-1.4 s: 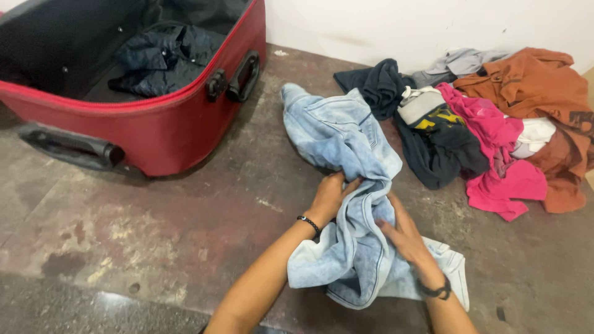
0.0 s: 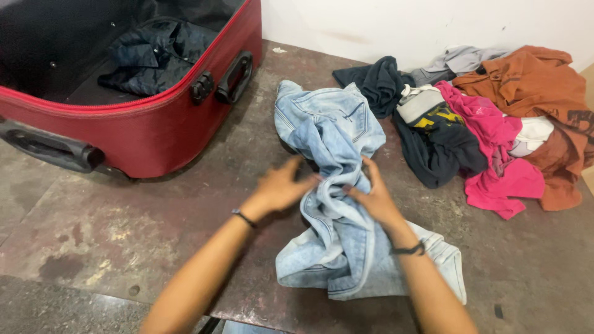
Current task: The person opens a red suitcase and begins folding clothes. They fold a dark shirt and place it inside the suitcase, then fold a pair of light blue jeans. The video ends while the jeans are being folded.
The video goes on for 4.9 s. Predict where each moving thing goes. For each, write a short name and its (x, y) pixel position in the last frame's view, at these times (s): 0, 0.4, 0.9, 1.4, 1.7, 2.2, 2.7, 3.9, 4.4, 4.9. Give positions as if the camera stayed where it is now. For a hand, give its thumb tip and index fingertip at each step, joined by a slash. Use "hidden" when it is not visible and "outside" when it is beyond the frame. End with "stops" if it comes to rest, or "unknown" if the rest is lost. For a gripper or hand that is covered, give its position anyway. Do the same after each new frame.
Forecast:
light blue jeans: (342, 190) (432, 163) (419, 162) (398, 196) (398, 189) (384, 182) (364, 224) (361, 182) (362, 194) (364, 200)
left hand: (314, 183)/(293, 160) (423, 263)/(425, 257) (374, 183)/(373, 180) (349, 144)/(326, 111) (358, 158)/(339, 117) (356, 184)/(351, 152) (317, 198)/(304, 189) (331, 178)/(316, 154) (387, 279)/(385, 264) (430, 268)/(440, 246)
right hand: (344, 190)/(355, 157) (505, 90)/(499, 79) (390, 178)/(411, 151) (351, 265)/(337, 250) (344, 214)/(356, 174) (349, 227)/(354, 198) (385, 223)/(404, 205) (414, 219)/(420, 208) (415, 204)/(430, 184) outside/(584, 213)

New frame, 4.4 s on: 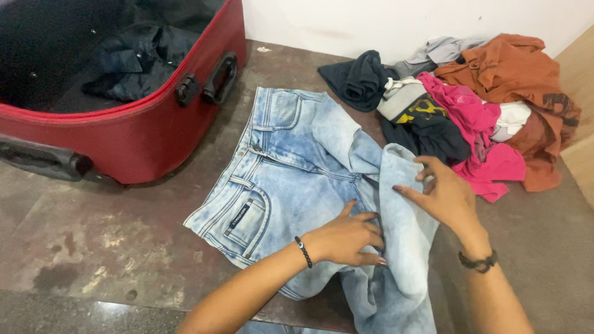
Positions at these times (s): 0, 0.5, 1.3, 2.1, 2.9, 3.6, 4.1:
light blue jeans: (348, 186) (350, 191) (349, 189) (348, 182) (349, 176) (334, 165) (329, 152)
left hand: (376, 266)/(373, 252) (416, 253)/(425, 230) (405, 218)/(412, 186) (423, 190)/(429, 174) (352, 147)/(348, 142) (284, 127)/(275, 108) (346, 120)/(340, 105)
right hand: (399, 192)/(412, 171) (568, 197)/(558, 190) (493, 151)/(510, 141) (457, 153)/(464, 155) (394, 131)/(398, 114) (308, 139)/(314, 110) (400, 104)/(410, 80)

